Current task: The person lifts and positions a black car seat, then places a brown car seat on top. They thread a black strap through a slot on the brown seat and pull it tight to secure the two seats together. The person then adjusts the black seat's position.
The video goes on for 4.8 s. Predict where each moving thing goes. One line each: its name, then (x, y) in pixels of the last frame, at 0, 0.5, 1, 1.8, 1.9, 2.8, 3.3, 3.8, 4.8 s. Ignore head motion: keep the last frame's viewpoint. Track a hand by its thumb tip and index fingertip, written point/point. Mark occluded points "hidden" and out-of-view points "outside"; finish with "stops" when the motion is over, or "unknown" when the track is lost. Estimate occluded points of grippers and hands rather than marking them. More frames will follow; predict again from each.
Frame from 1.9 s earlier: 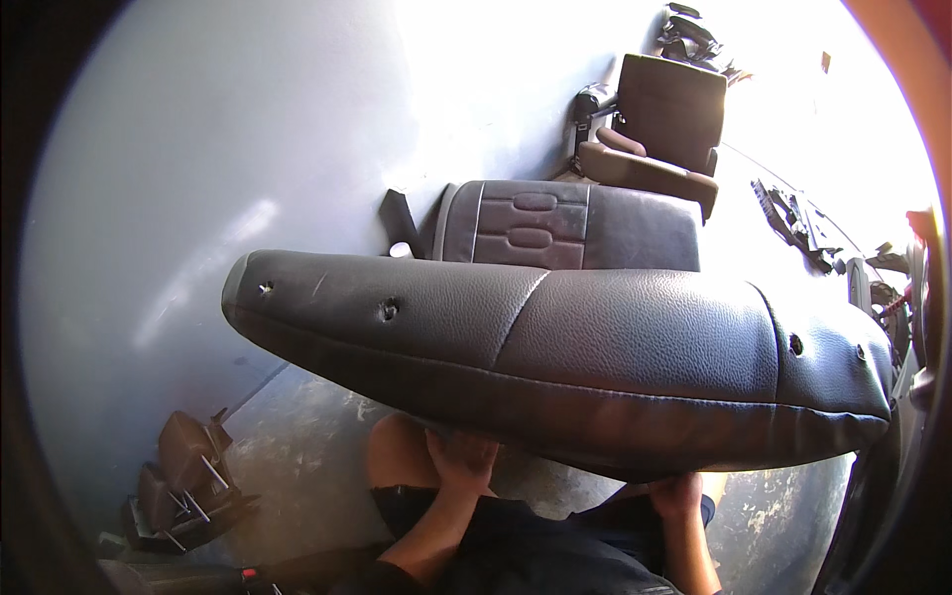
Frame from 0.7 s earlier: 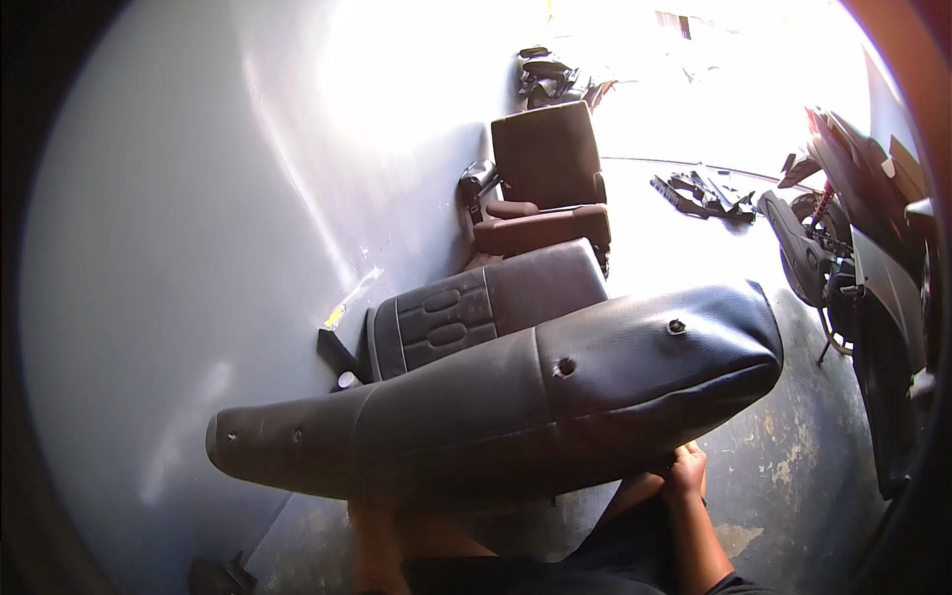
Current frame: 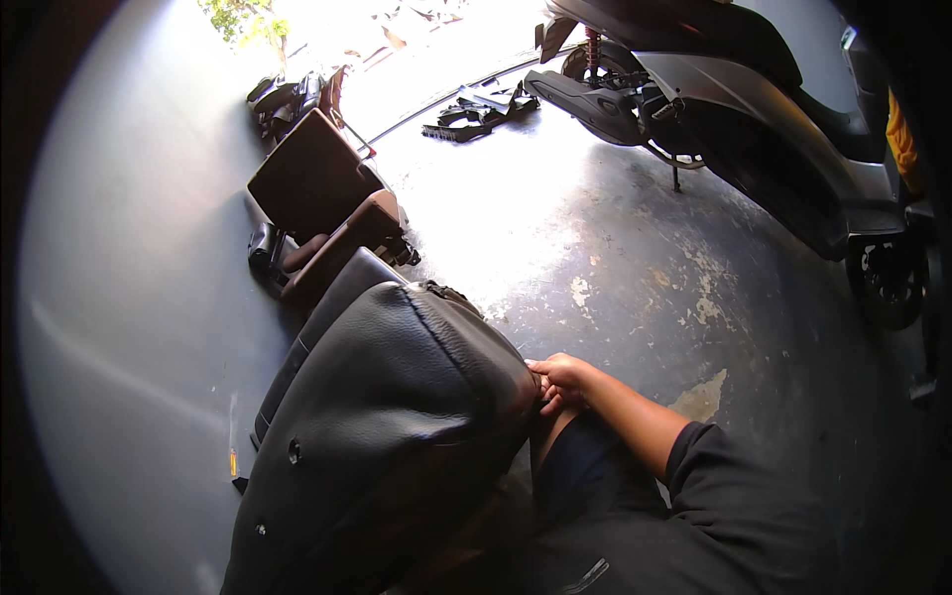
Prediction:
brown car bench seat with black cushion: (335, 312) (335, 312) (334, 326) (288, 419) (288, 455) (286, 441) (282, 415) (304, 427) (304, 427)
black leather backrest cover: (387, 439) (388, 440) (386, 442) (352, 481) (349, 522) (359, 545) (359, 532) (411, 555) (380, 541)
left hand: (304, 573)/(315, 557) outside (239, 588)/(243, 513) (262, 562)/(259, 529) (297, 585)/(279, 550) (334, 582)/(320, 565) (331, 580)/(324, 563) (318, 539)/(311, 554) (325, 546)/(323, 557)
right hand: (523, 361)/(530, 386) (524, 364)/(521, 361) (480, 322)/(472, 339) (560, 84)/(548, 141) (402, 37)/(383, 108) (444, 400)/(463, 358) (401, 470)/(431, 439) (410, 461)/(442, 436) (370, 468)/(389, 461)

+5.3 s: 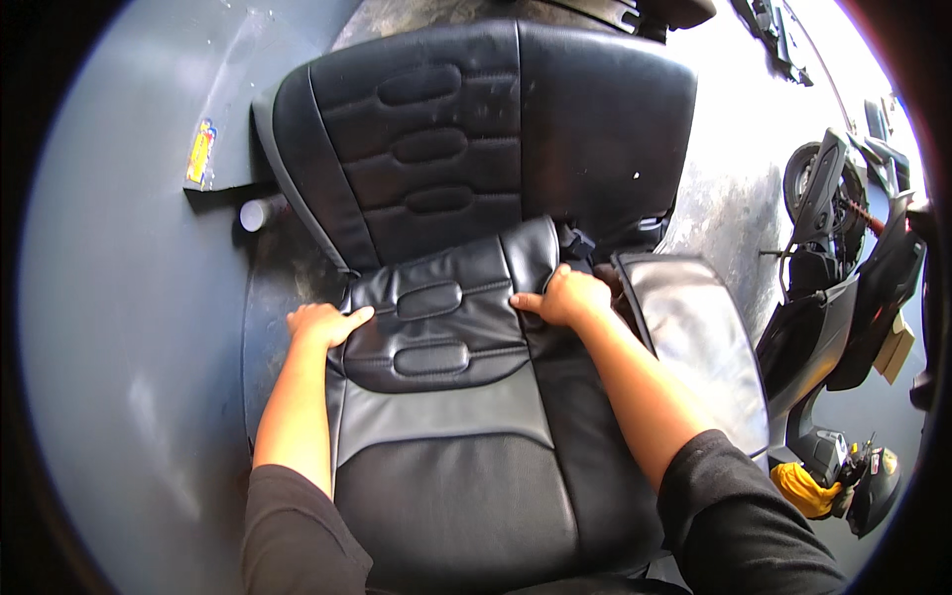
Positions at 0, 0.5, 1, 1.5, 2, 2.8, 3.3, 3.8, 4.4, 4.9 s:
brown car bench seat with black cushion: (476, 216) (476, 216) (476, 216) (476, 216) (476, 216) (476, 216) (517, 297) (521, 286) (508, 282) (536, 306)
black leather backrest cover: (498, 409) (499, 400) (533, 405) (519, 355) (527, 346) (709, 392) (890, 408) (868, 423) (777, 218) (816, 32)
left hand: (366, 315)/(321, 319) (355, 346)/(341, 349) (304, 430)/(297, 440) (339, 543)/(343, 560) outside unknown
right hand: (517, 300)/(566, 288) (532, 344)/(562, 352) (613, 487)/(635, 461) (515, 582)/(513, 522) outside/(606, 594) unknown

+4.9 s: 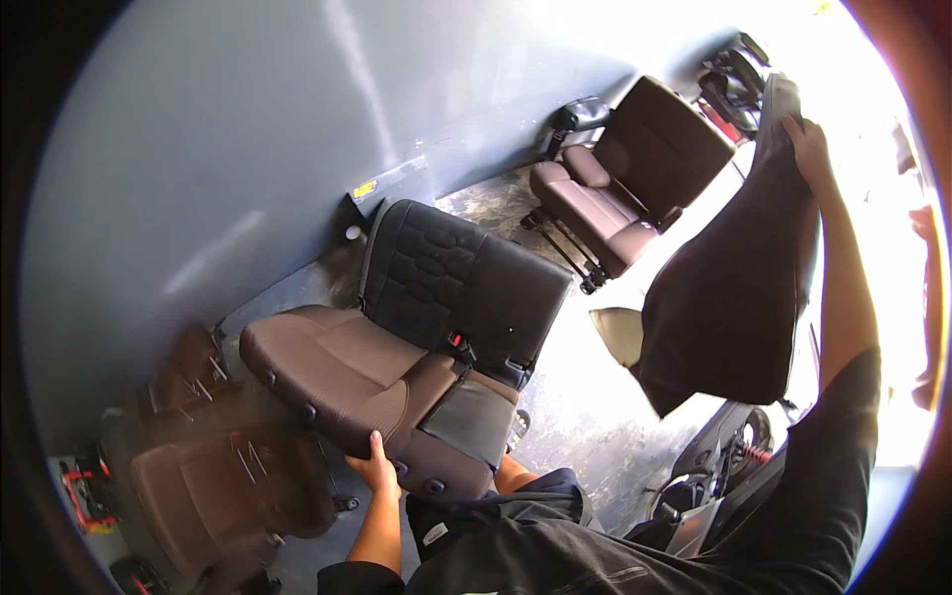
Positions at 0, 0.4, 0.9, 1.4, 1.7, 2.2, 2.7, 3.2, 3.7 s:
brown car bench seat with black cushion: (424, 354) (420, 355) (416, 351) (410, 343) (409, 346) (432, 361) (442, 357) (411, 260) (395, 196)
black leather backrest cover: (729, 283) (644, 158) (599, 184) stops
left hand: (375, 434)/(351, 445) (375, 435)/(352, 445) (379, 443)/(350, 457) (237, 351)/(256, 365) (252, 330)/(268, 348) (265, 419)/(288, 429) (294, 454)/(317, 455) (234, 259)/(213, 265) (229, 148)/(212, 163)
right hand: (783, 114)/(790, 130) (597, 200)/(606, 168) (495, 447)/(508, 434) (520, 459)/(492, 465) (517, 448)/(495, 451) (573, 426)/(553, 428) (608, 350)/(590, 353) (615, 137)/(590, 164) (548, 62)/(575, 83)

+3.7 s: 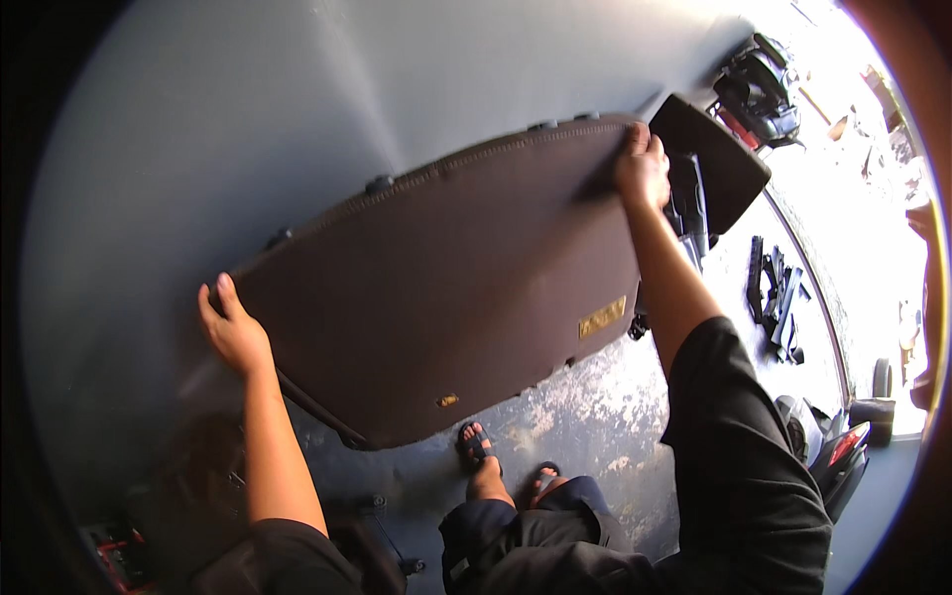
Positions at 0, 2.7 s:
brown car bench seat with black cushion: (446, 290) (490, 349)
right hand: (636, 126)/(655, 145) (615, 326)/(606, 328)

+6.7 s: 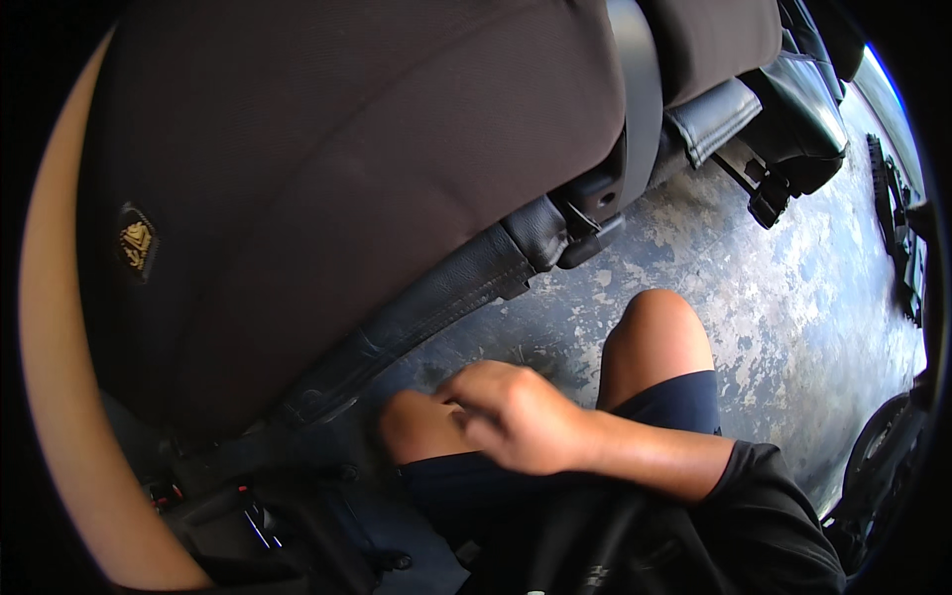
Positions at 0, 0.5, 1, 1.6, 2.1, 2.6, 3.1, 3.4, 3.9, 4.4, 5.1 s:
brown car bench seat with black cushion: hidden (258, 170) (267, 194) (282, 195) (281, 182) (272, 193) (276, 196) (277, 197) (279, 195) (281, 192) hidden
black fastening strap with cord: hidden hidden hidden hidden hidden hidden (367, 386) (328, 422) (241, 450) (292, 483) (292, 483)

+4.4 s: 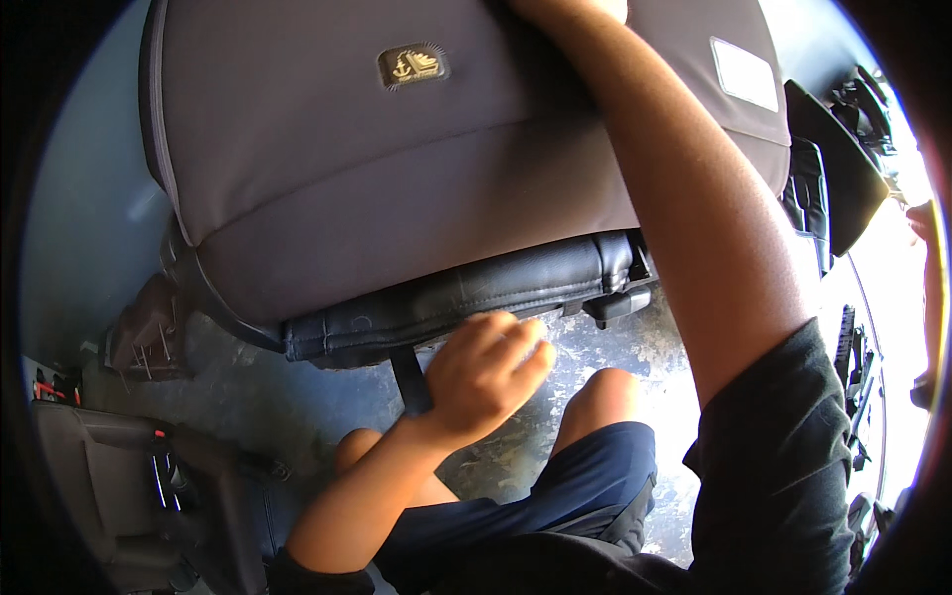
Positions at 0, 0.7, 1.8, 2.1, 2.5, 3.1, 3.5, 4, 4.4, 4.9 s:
brown car bench seat with black cushion: (454, 156) hidden (453, 156) (450, 145) (456, 128) (469, 131) (494, 134) (481, 101) (492, 95) (502, 116)
black fastening strap with cord: (411, 379) (411, 379) (440, 401) (438, 383) (426, 345) (426, 345) (426, 345) (426, 345) (426, 345) (392, 331)
left hand: (546, 361)/(550, 346) (607, 223)/(621, 279) (546, 502)/(526, 504) (486, 519)/(456, 511) (487, 2)/outside outside outside outside outside (411, 344)/(410, 319)

